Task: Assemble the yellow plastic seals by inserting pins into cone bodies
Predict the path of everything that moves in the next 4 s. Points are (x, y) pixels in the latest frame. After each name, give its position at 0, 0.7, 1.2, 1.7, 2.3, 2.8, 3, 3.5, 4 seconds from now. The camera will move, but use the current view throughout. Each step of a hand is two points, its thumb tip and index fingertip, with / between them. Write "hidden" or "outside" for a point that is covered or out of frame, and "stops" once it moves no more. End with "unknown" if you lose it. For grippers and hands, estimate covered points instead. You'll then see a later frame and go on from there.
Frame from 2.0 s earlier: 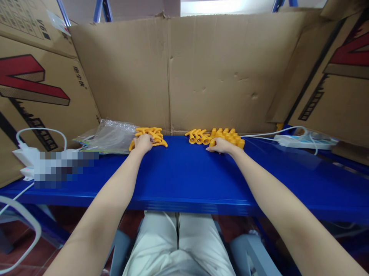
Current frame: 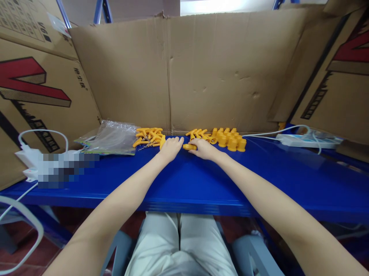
yellow T-handle screw pin: (170, 143) (175, 143) (177, 141) (178, 142) stops
left hand: (177, 145)/(181, 142) (175, 143)/(176, 129) (175, 142)/(176, 128) (176, 145)/(174, 141) (176, 148)/(175, 143) stops
right hand: (189, 151)/(187, 147) (191, 149)/(189, 145) (192, 147)/(189, 142) (193, 147)/(188, 142) (195, 147)/(194, 143) (198, 133)/(197, 148) (195, 143)/(194, 141) (196, 137)/(197, 147) (196, 136)/(197, 147)

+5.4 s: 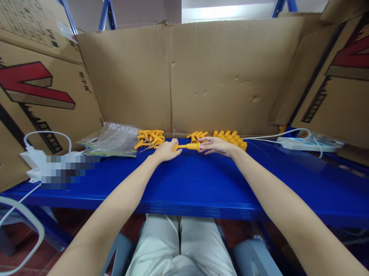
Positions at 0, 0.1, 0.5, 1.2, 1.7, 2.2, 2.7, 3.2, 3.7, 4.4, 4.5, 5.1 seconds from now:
yellow T-handle screw pin: (180, 146) (180, 147) (181, 146) (180, 147) (180, 146) (181, 146) (180, 141) (183, 132) (186, 136) stops
yellow cone body: (194, 146) (193, 146) (193, 146) (193, 145) (193, 145) (192, 145) (191, 138) (185, 137) (186, 141) stops
yellow cone body: hidden hidden hidden hidden hidden hidden hidden hidden hidden (222, 137) (222, 137) (213, 145)
left hand: (181, 150)/(177, 146) (181, 150)/(177, 146) (181, 150)/(177, 147) (181, 150)/(177, 146) (181, 150)/(177, 146) (181, 150)/(177, 146) (179, 147)/(176, 135) (171, 145)/(167, 133) (171, 146)/(169, 136) (173, 147)/(172, 143) (173, 147)/(172, 144) (146, 142)/(147, 138)
right hand: (199, 147)/(196, 141) (199, 146)/(196, 141) (200, 137)/(197, 140) (196, 142)/(195, 143) (199, 140)/(194, 141) (196, 146)/(194, 141) (195, 135)/(195, 133) (186, 140)/(182, 140) (187, 144)/(183, 144) (225, 143)/(222, 142) (224, 144)/(221, 143) (208, 152)/(213, 149)

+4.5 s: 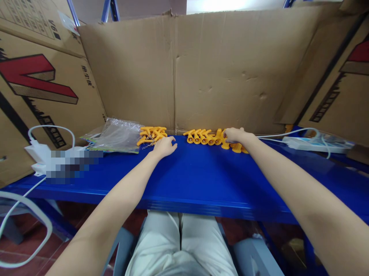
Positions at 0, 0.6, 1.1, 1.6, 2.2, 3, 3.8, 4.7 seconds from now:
yellow T-handle screw pin: hidden hidden hidden (148, 134) (155, 127) (168, 133) (175, 137) (182, 143)
yellow cone body: (225, 136) (217, 143) (217, 143) (217, 143) (217, 143) (210, 144) (195, 147) (197, 144)
left hand: (176, 145)/(175, 141) (149, 139)/(149, 135) (147, 145)/(148, 141) (153, 137)/(154, 137) (153, 130)/(154, 132) (173, 126)/(176, 129) (182, 130)/(183, 129) (183, 147)/(183, 143)
right hand: (228, 142)/(224, 141) (211, 150)/(216, 148) (210, 149)/(215, 147) (211, 150)/(216, 147) (211, 149)/(215, 147) (205, 149)/(205, 144) (192, 152)/(191, 147) (196, 148)/(193, 142)

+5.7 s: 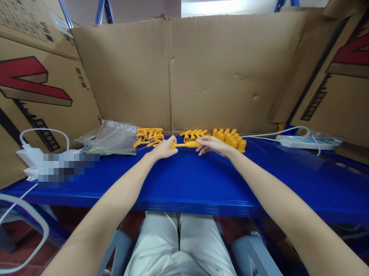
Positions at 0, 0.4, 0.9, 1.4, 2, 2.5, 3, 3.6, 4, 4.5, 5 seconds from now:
right hand: (195, 141)/(196, 143) (194, 146)/(196, 143) (194, 140)/(197, 147) (195, 150)/(193, 141) (194, 150)/(196, 149) (194, 138)/(196, 150) (197, 134)/(196, 151) (195, 143)/(197, 148) (194, 141)/(198, 149) (194, 138)/(198, 149) (200, 132)/(196, 146)

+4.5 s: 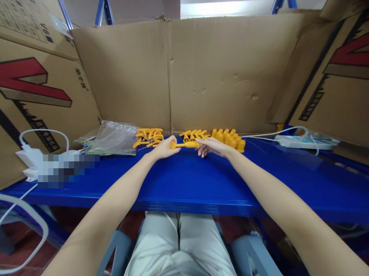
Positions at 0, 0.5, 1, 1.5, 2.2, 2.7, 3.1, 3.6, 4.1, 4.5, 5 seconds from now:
yellow T-handle screw pin: (178, 145) (177, 145) (177, 145) (179, 136) (178, 129) (181, 132) stops
yellow cone body: (192, 144) (191, 144) (191, 143) (192, 134) (178, 134) (180, 138) stops
yellow cone body: hidden hidden hidden hidden hidden hidden hidden (219, 134) (214, 139) (210, 143) (208, 144)
left hand: (180, 149)/(175, 144) (179, 149)/(175, 144) (178, 150)/(175, 145) (175, 144)/(175, 133) (168, 142)/(169, 140) (169, 143)/(170, 144) (170, 145)/(171, 146) (170, 146)/(172, 147) (168, 144)/(170, 146) (155, 141)/(157, 139) (157, 148)/(159, 148)
right hand: (194, 138)/(198, 149) (200, 132)/(196, 147) (194, 145)/(194, 141) (195, 138)/(198, 131) (178, 138)/(174, 137) (178, 140)/(175, 140) (182, 142)/(176, 140) (218, 138)/(217, 134) unknown

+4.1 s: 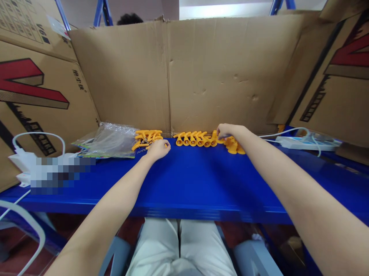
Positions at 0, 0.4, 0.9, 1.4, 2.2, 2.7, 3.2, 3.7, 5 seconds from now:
yellow T-handle screw pin: hidden hidden (151, 142) (157, 140) (168, 138) (171, 139) (177, 146) stops
yellow cone body: (215, 140) (211, 145) (209, 146) (207, 146) (192, 151) (191, 151) (194, 148) stops
left hand: (168, 146)/(170, 148) (154, 143)/(156, 141) (157, 150)/(159, 150) unknown

